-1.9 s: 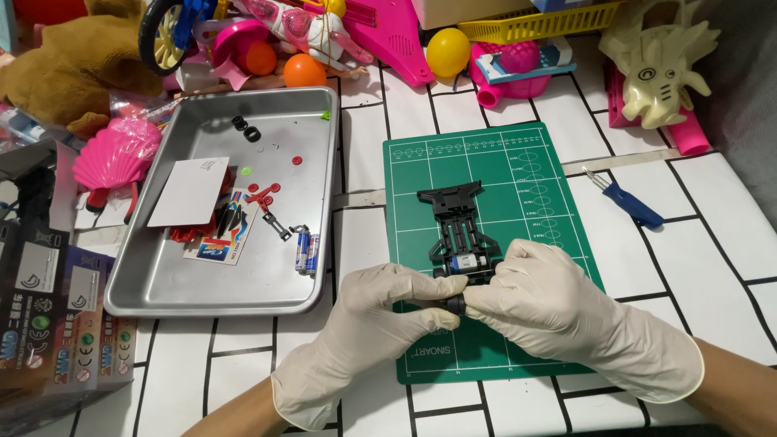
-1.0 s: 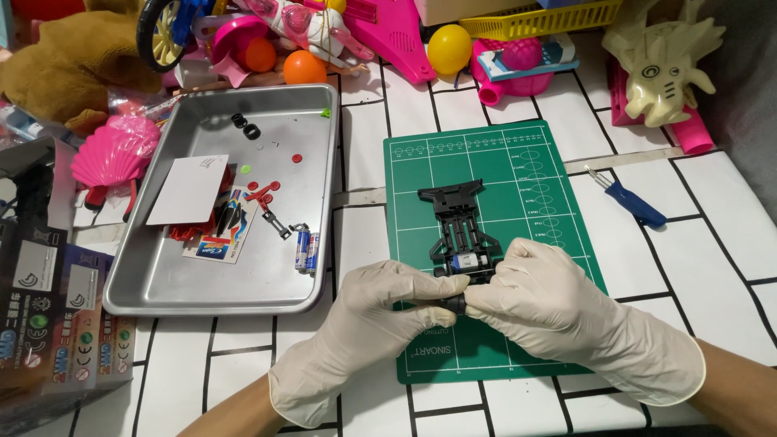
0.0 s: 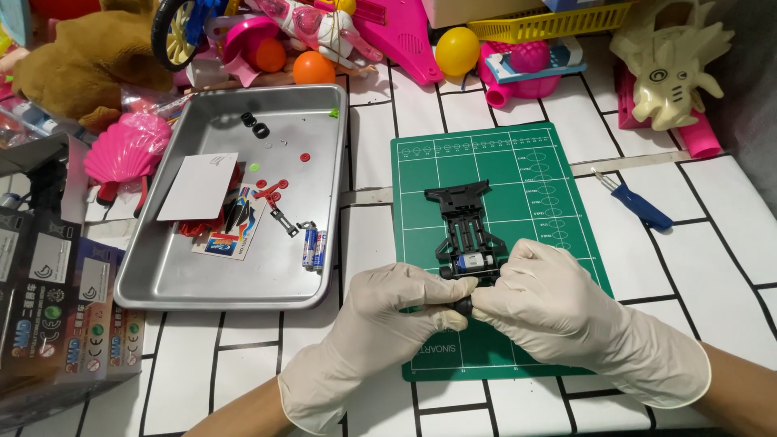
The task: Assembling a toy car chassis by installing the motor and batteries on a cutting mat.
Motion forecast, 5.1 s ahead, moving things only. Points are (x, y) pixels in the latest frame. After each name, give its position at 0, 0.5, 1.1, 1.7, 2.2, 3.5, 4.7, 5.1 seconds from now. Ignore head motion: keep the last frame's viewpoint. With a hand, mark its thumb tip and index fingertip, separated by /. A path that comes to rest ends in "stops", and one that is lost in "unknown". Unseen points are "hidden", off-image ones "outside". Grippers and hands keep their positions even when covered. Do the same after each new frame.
left hand: (466, 330)/(462, 290) (472, 317)/(482, 286) (465, 302)/(478, 283) (464, 308)/(473, 276) (472, 316)/(473, 285) (479, 333)/(469, 288) (477, 322)/(467, 280) (477, 320)/(468, 272)
right hand: (475, 297)/(496, 311) (482, 310)/(492, 323) (477, 305)/(487, 312) (484, 299)/(490, 295) (482, 311)/(491, 312) (491, 301)/(489, 314) (488, 297)/(490, 311) (480, 291)/(485, 299)

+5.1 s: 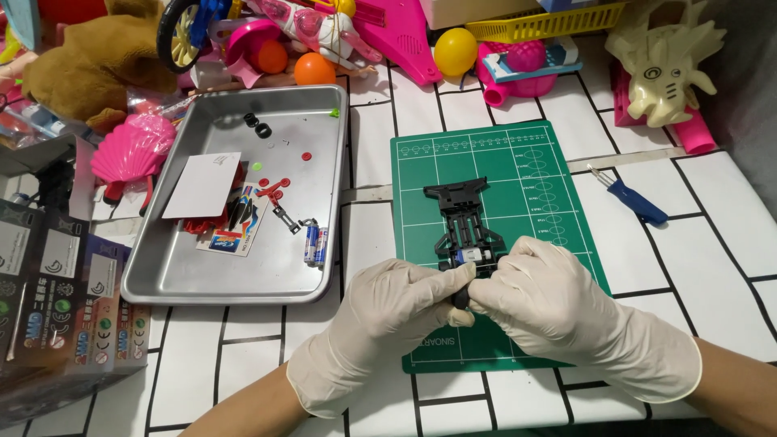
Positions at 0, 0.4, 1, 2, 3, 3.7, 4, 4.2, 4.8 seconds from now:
black wheel with tire: (460, 297) (457, 280) (451, 279) (509, 210) hidden hidden hidden hidden hidden
thin metal axle: hidden (475, 283) (498, 281) hidden (503, 201) (499, 199) (495, 203) stops
left hand: (475, 314)/(465, 266) (470, 296)/(463, 253) (463, 298)/(463, 261) (407, 235)/(404, 199) (255, 112)/(214, 111) (226, 115)/(230, 98) (277, 103)/(282, 96) (341, 131)/(345, 118) (417, 224)/(424, 201)
right hand: (476, 283)/(481, 291) (473, 284)/(474, 276) (476, 292)/(473, 274) (517, 212)/(517, 209) (523, 201)/(515, 194) (518, 199)/(508, 192) (515, 199)/(507, 191) (514, 200)/(506, 193) (507, 200)/(502, 197)

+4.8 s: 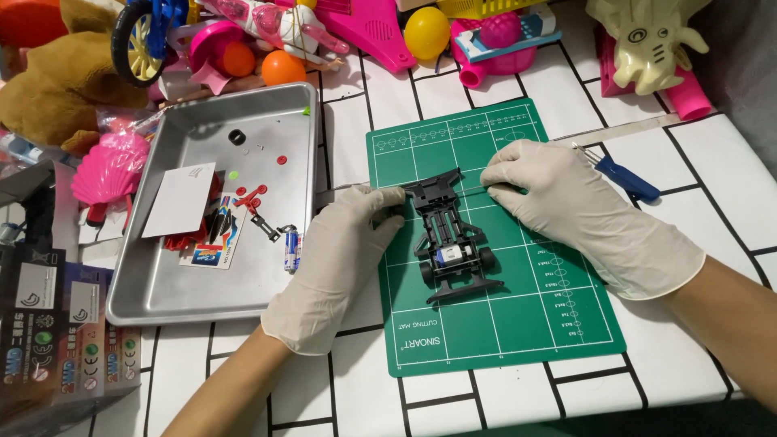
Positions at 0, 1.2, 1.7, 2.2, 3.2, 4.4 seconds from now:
black toy car chassis: (447, 234) (448, 240) (450, 244) (449, 246) (453, 244) (453, 252)
left hand: (396, 221)/(402, 196) (410, 224)/(415, 196) (415, 225)/(417, 198) (415, 228)/(419, 200) (418, 228)/(420, 201) (411, 229)/(418, 198)
right hand: (490, 186)/(484, 184) (484, 208)/(469, 184) (479, 213)/(463, 188) (479, 214)/(463, 189) (479, 210)/(467, 187) (478, 219)/(463, 195)

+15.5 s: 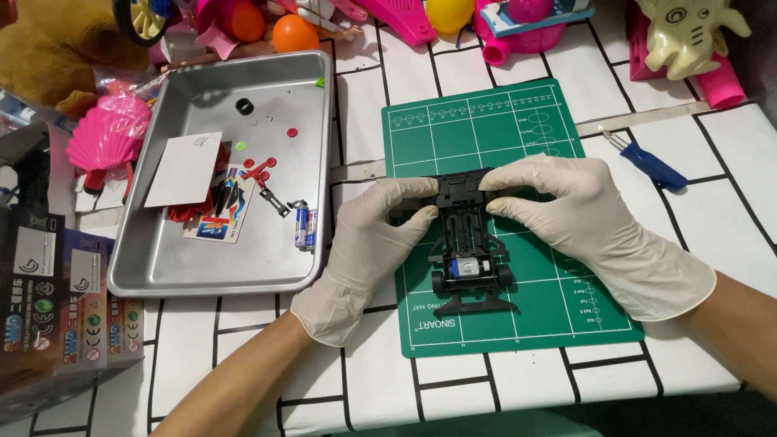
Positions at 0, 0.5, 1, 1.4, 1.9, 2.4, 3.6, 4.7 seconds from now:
black toy car chassis: (466, 240) (468, 244) (467, 242) (468, 242) (470, 243) (474, 245) (513, 242) (523, 237)
black wheel with tire: (490, 195) (493, 194) (493, 192) (495, 191) (500, 195) (500, 195) (537, 190) (548, 182)
small black wheel hub: (429, 202) (430, 203) (430, 200) (431, 202) (435, 204) (437, 210) (472, 210) (478, 203)
left hand: (436, 207)/(433, 182) (441, 209)/(436, 185) (440, 207)/(436, 185) (437, 209)/(436, 188) (443, 210)/(441, 190) (444, 221)/(441, 200) (466, 223)/(464, 198) (250, 108)/(258, 113)
right hand: (487, 203)/(484, 181) (482, 208)/(482, 174) (482, 212)/(494, 167) (487, 217)/(493, 128) (485, 221)/(477, 166) (485, 215)/(477, 172) (478, 219)/(476, 145) (486, 215)/(496, 121)

